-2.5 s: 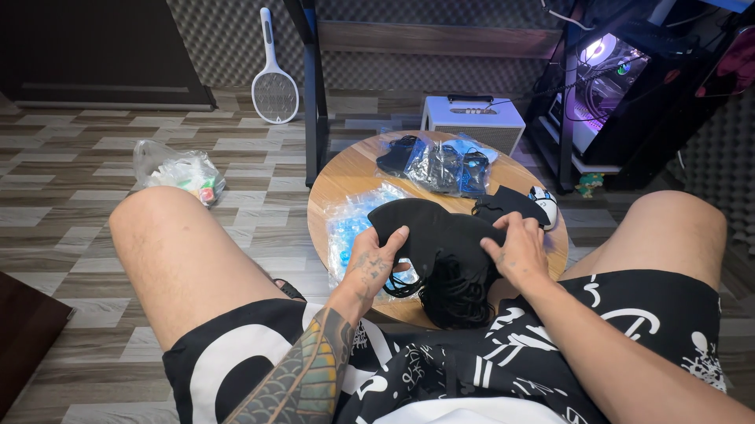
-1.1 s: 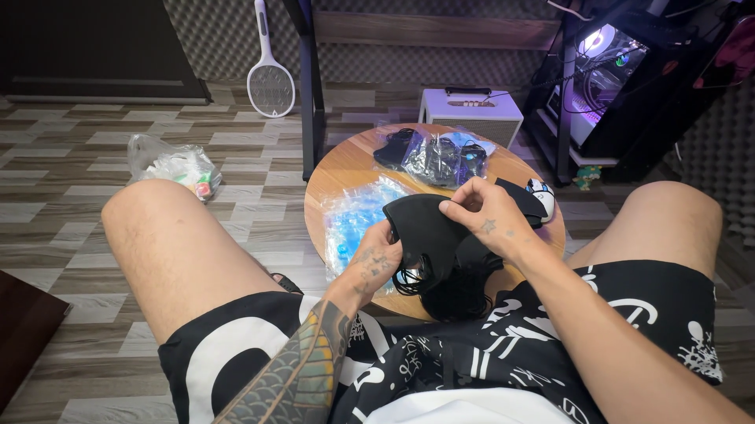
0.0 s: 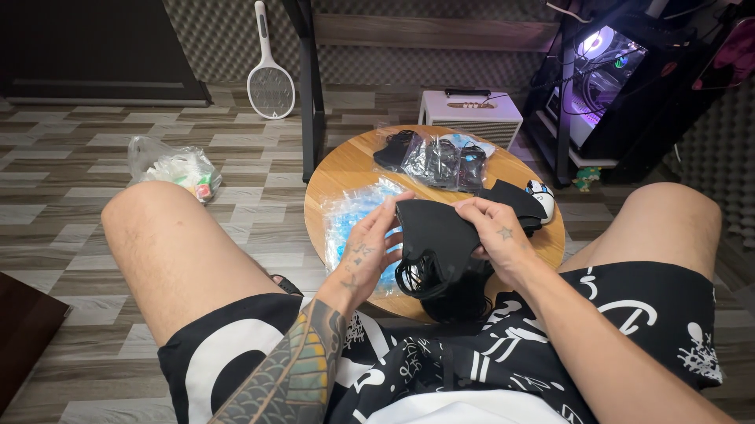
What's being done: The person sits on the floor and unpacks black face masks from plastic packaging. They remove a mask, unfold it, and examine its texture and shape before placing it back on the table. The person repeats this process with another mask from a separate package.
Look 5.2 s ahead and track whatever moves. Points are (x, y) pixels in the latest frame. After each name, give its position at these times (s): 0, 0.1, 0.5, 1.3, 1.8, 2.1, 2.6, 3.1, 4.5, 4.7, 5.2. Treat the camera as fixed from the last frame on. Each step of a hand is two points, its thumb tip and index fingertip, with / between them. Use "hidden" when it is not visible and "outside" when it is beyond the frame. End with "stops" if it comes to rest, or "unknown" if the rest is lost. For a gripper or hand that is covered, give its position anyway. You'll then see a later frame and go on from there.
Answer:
stack of black face masks: (434, 239) (435, 239) (419, 233) (410, 228) (398, 225) (389, 219) (419, 237) (426, 233) (412, 227) (403, 227) (403, 228)
black face mask: hidden hidden (470, 247) (470, 247) (486, 210) (454, 239) (427, 227) (428, 229) hidden hidden hidden
left hand: (393, 198)/(412, 196) (400, 198)/(417, 200) (418, 221)/(420, 229) (408, 219)/(409, 227) (389, 215)/(389, 224) (388, 219)/(385, 228) (426, 217)/(428, 219) (392, 186)/(432, 210) (408, 220)/(405, 225) (397, 221)/(396, 225) (397, 223)/(397, 226)
right hand: (458, 208)/(448, 212) (458, 204)/(448, 209) (470, 206)/(468, 212) (481, 244)/(495, 227) (519, 193)/(526, 189) (479, 215)/(472, 210) (449, 203)/(455, 203) (449, 205)/(455, 206) (468, 200)/(466, 202) (469, 241)/(483, 221) (474, 250)/(489, 226)

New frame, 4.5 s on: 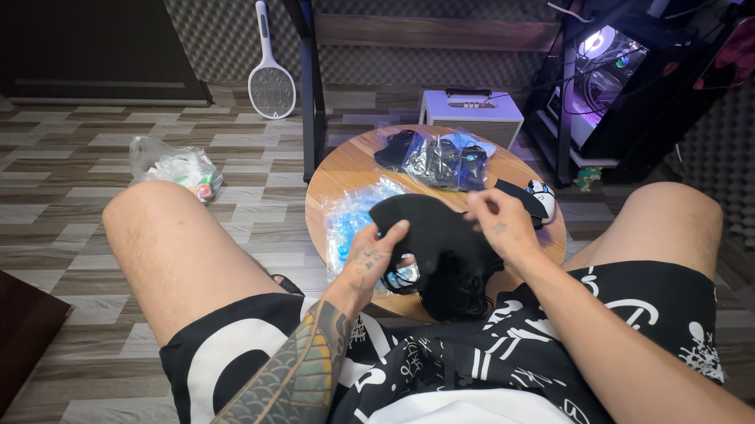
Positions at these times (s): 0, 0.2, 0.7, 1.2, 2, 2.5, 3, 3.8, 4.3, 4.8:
stack of black face masks: (413, 227) (404, 227) (404, 228) (403, 228) (413, 238) (423, 233) (434, 234) (424, 227) stops
black face mask: (470, 245) (470, 245) (470, 245) (475, 229) (425, 227) (425, 228) hidden hidden hidden hidden
white computer mouse: (541, 199) (541, 199) (541, 199) (541, 199) (541, 199) (541, 199) (541, 199) (541, 199) (541, 199) (554, 170)
left hand: (409, 220)/(406, 225) (398, 221)/(397, 225) (398, 223)/(398, 226) (397, 222)/(396, 226) (416, 215)/(415, 221) (392, 183)/(430, 214) (410, 193)/(416, 205) (427, 217)/(427, 229) (420, 213)/(428, 217) (418, 215)/(425, 223)
right hand: (469, 200)/(467, 202) (470, 241)/(484, 221) (475, 250)/(490, 226) (490, 240)/(510, 220) (445, 212)/(451, 205) (446, 213)/(458, 205) (450, 200)/(442, 199) (480, 178)/(478, 184) (554, 181)/(584, 168) (544, 193)/(568, 175)

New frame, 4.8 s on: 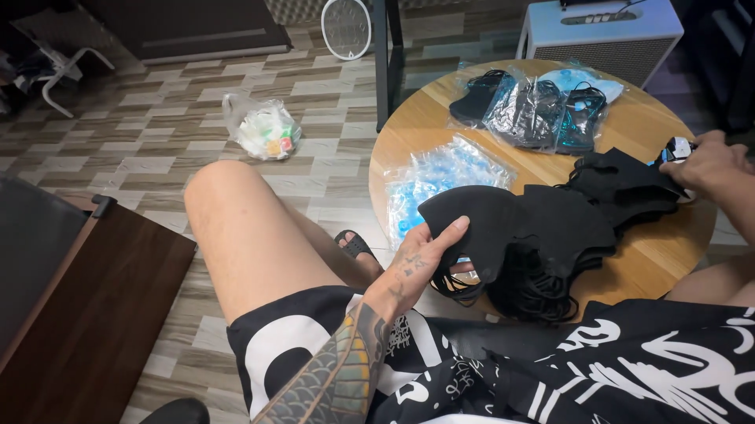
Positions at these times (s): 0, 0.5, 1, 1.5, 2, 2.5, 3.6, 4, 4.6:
stack of black face masks: (474, 226) (462, 229) (460, 231) (443, 210) (446, 218) (445, 220) (478, 248) (496, 256) (544, 240)
black face mask: (564, 224) (564, 224) (564, 224) (564, 224) (530, 244) (565, 254) (467, 292) hidden hidden
white computer mouse: (678, 163) (645, 172) (644, 172) (645, 197) stops
left hand: (465, 219)/(475, 222) (456, 223)/(464, 224) (453, 225)/(464, 225) (436, 201)/(436, 211) (441, 211)/(442, 215) (439, 214)/(439, 218) (474, 230)/(484, 239) (445, 202)/(478, 199) (527, 197)/(528, 194)
right hand: (656, 166)/(703, 141) (626, 177)/(650, 150) (621, 174)/(652, 146) (570, 202)/(579, 188) (563, 235)/(585, 219) (618, 215)/(614, 205) (508, 212)/(503, 197) (521, 224)/(507, 214) (542, 236)/(549, 233)

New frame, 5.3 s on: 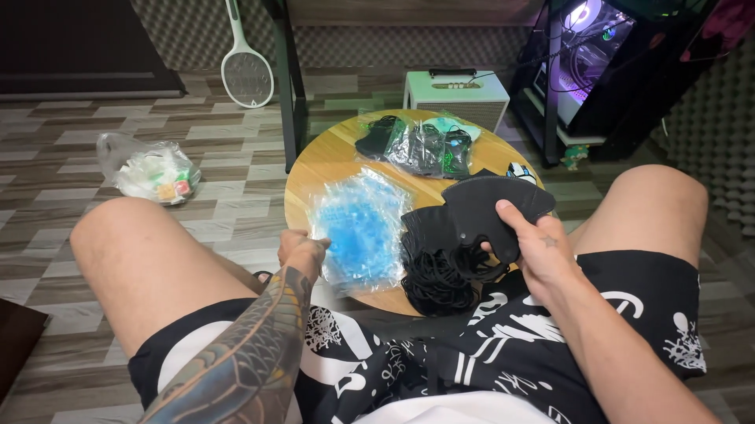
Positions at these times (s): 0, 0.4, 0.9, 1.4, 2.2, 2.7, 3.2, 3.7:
stack of black face masks: (491, 214) (482, 213) (481, 196) (539, 142) (487, 140) (463, 170) (460, 162) (424, 126)
clear plastic bag: (357, 230) (352, 198) (421, 144) (442, 156) (452, 166) (463, 174) (472, 157) (436, 122)
left hand: (328, 242)/(304, 239) (343, 192)/(343, 194) (398, 147)/(362, 110) (415, 156)/(417, 122) (456, 151)/(476, 101) (463, 85)/(439, 20) (473, 127)/(450, 126) (421, 113)/(420, 110)
right hand: (493, 199)/(497, 211) (492, 192)/(483, 201) (493, 174)/(490, 186) (544, 145)/(598, 159) (496, 154)/(522, 162) (492, 175)/(483, 200) (488, 163)/(475, 184) (553, 147)/(519, 177)

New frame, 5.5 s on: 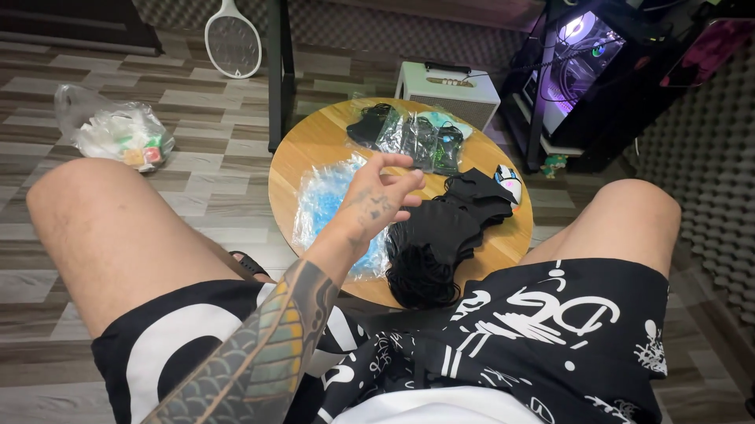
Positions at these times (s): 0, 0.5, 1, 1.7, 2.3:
black face mask: (436, 230) (436, 230) (436, 230) (435, 223) (421, 215)
left hand: (421, 173)/(408, 162) (403, 181)/(392, 175) (385, 213)/(384, 213) (381, 224)/(383, 221) (428, 217)/(413, 208)

